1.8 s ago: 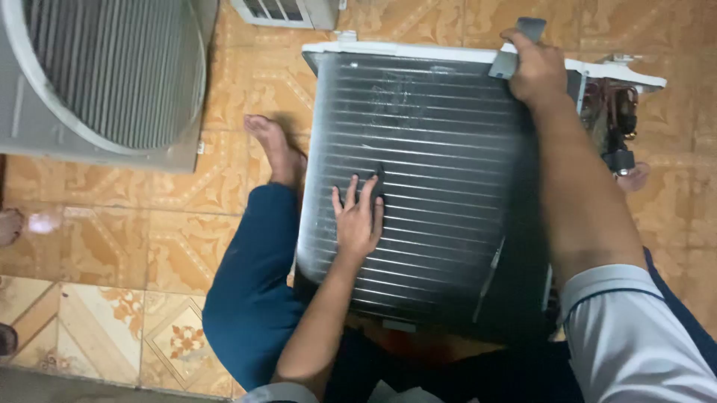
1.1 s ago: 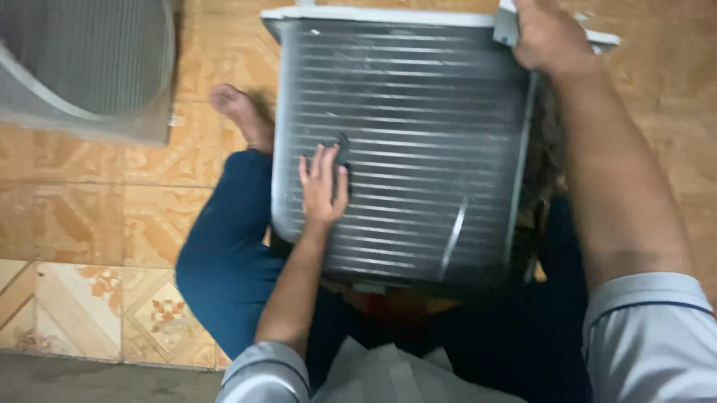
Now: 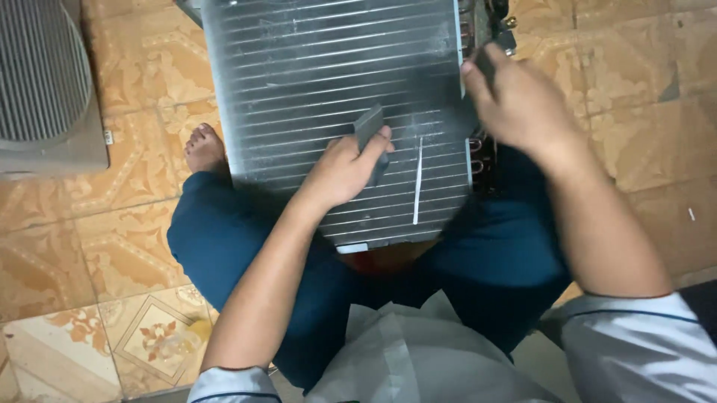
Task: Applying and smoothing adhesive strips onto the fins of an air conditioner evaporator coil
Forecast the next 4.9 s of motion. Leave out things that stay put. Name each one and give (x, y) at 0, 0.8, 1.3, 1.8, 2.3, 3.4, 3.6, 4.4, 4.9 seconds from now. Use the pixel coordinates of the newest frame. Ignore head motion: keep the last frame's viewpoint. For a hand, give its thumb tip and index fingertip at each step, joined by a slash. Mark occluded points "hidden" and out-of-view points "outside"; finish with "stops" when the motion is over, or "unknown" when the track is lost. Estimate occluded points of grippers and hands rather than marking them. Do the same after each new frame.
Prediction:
dark gray metal scraper plate: (371, 137) (391, 134) (386, 112) (411, 116) stops
metal scraper plate with white label: (479, 73) (450, 95) (439, 99) (440, 100) (439, 105) (435, 106) stops
left hand: (383, 137)/(391, 153) (406, 133)/(409, 138) (383, 127)/(391, 115) (404, 138)/(411, 124) (408, 150)/(414, 125) (406, 154)/(414, 131) (405, 151)/(414, 130) stops
right hand: (470, 68)/(482, 81) (463, 96)/(467, 69) (479, 99)/(473, 104) (478, 110)/(475, 104) (480, 123)/(473, 115) (474, 119)/(470, 119) (473, 114)/(470, 111) (469, 123)/(468, 121) (466, 126)/(467, 122)

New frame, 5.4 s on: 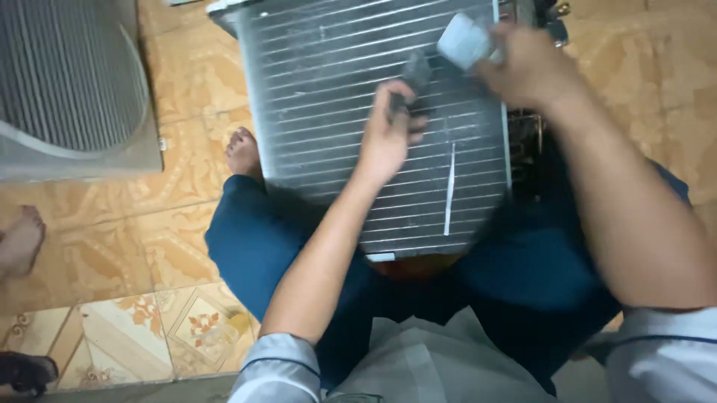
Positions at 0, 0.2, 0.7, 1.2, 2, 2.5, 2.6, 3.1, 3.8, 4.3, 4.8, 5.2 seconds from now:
dark gray metal scraper plate: (411, 81) (370, 81) (408, 87) (439, 116) (444, 121) (445, 121) (444, 120) (442, 121) (441, 114) (402, 68) (391, 69) (365, 85)
metal scraper plate with white label: (470, 44) (484, 22) (481, 72) (477, 98) (472, 108) (471, 110) (468, 110) (466, 109) (477, 112) (465, 84) (442, 94) (442, 94)
thin metal tweezers: (450, 188) (450, 188) (450, 188) (450, 188) (450, 188) (450, 188) (450, 188) (450, 188) (450, 188) (450, 188) (446, 188) (464, 124)
left hand: (402, 119)/(410, 92) (372, 107)/(376, 80) (402, 119)/(410, 92) (430, 145)/(441, 119) (433, 152)/(446, 126) (434, 151)/(448, 126) (433, 149)/(448, 123) (434, 142)/(446, 116) (430, 141)/(444, 111) (393, 90)/(388, 57) (375, 66)/(380, 62) (358, 61)/(353, 65)
right hand: (487, 71)/(489, 36) (495, 55)/(501, 17) (491, 94)/(513, 77) (500, 109)/(510, 104) (498, 115)/(505, 107) (502, 117)/(506, 115) (502, 118)/(498, 114) (488, 121)/(491, 121) (510, 118)/(502, 108) (470, 87)/(470, 59) (445, 157)/(446, 156) (473, 132)/(460, 125)

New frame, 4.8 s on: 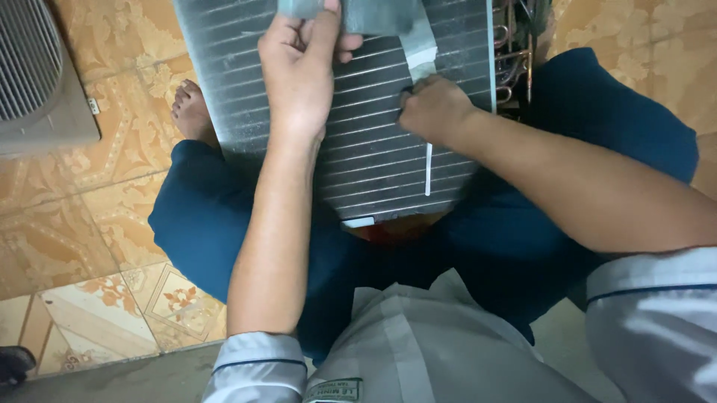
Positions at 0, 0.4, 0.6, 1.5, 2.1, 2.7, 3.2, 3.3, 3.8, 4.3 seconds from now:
dark gray metal scraper plate: (353, 16) (319, 36) (306, 44) (262, 94) (309, 123) (318, 113) stops
thin metal tweezers: (429, 157) (442, 84) (452, 29) (345, 126) (339, 143) (340, 147) (337, 151) (337, 152) stops
left hand: (333, 12)/(339, 6) (306, 3)/(301, 9) (324, 23)/(328, 15) (255, 109)/(255, 91) (297, 130)/(314, 126) (308, 118)/(318, 119) (305, 121)/(317, 119) (301, 121)/(317, 117) (302, 121)/(317, 119) (308, 115)/(316, 117)
right hand: (427, 122)/(428, 121) (455, 91)/(441, 84) (482, 54)/(466, 36) (337, 135)/(332, 127) (335, 147)/(327, 137) (333, 150)/(327, 139) (334, 153)/(327, 142) stops

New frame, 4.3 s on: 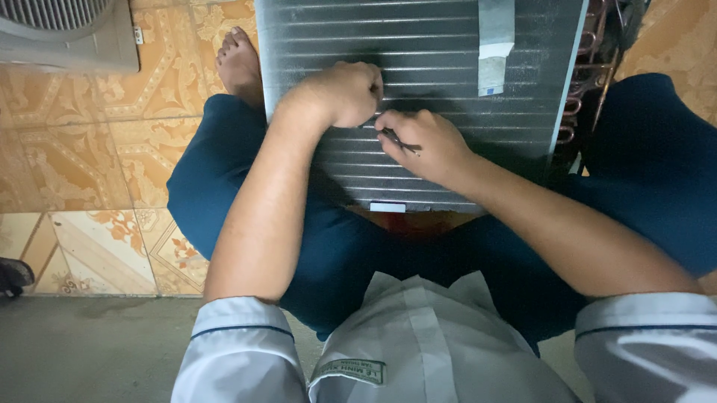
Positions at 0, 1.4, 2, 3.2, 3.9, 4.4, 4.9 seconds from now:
dark gray metal scraper plate: (375, 92) (376, 93) (375, 91) (376, 90) (415, 63) (474, 16) (461, 74)
left hand: (368, 92)/(373, 97) (362, 99)/(374, 99) (366, 94)/(373, 100) (379, 95)/(373, 98) (407, 57)/(405, 33) (446, 12)/(454, 1) (451, 73)/(454, 54)
right hand: (383, 138)/(379, 128) (384, 130)/(382, 128) (384, 125)/(383, 125) (386, 127)/(376, 107) unknown

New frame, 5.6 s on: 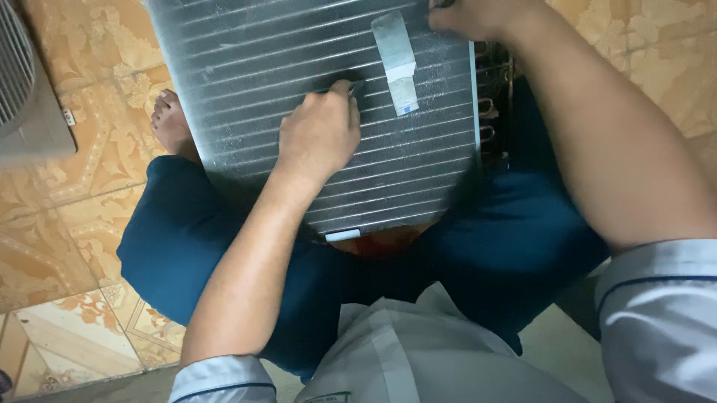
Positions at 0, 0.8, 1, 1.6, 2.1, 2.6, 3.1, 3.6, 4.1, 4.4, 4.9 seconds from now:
dark gray metal scraper plate: (352, 90) (353, 89) (353, 89) (353, 88) (354, 89) (354, 88) (355, 89) (355, 90) (354, 90) (350, 88) (336, 91)
left hand: (346, 102)/(346, 94) (348, 106)/(345, 93) (347, 104)/(345, 96) (348, 103)/(345, 92) (349, 105)/(346, 95) (349, 103)/(346, 90) (350, 104)/(347, 94) (347, 105)/(345, 92) (348, 107)/(343, 93) (351, 108)/(347, 101) (346, 117)/(347, 110)
right hand: (435, 18)/(437, 23) (437, 22)/(436, 24) (434, 22)/(432, 20) (437, 21)/(439, 21) (435, 25)/(432, 24) (435, 16)/(444, 20) (433, 17)/(445, 22) (427, 14)/(433, 23) (432, 18)/(427, 8) (438, 20)/(436, 7) (445, 28)/(430, 15)

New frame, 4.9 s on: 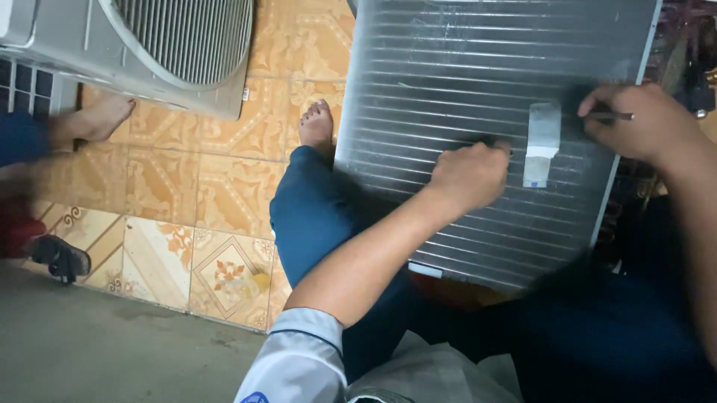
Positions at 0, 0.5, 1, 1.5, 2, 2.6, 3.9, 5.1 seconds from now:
thin metal tweezers: (605, 116) (604, 112) (601, 107) (602, 95) (607, 80) (605, 125) (581, 99) (493, 131)
left hand: (493, 169)/(493, 164) (493, 175)/(492, 170) (495, 174)/(496, 167) (494, 177)/(494, 170) (493, 174)/(498, 165) (492, 161)/(495, 142) (469, 192)/(482, 187) (473, 190)/(483, 184)
right hand: (603, 128)/(591, 113) (594, 129)/(591, 116) (583, 124)/(592, 121) (581, 119)/(590, 116) (588, 99)/(604, 100) (612, 136)/(615, 127) (622, 135)/(611, 120) (541, 161)/(530, 154)

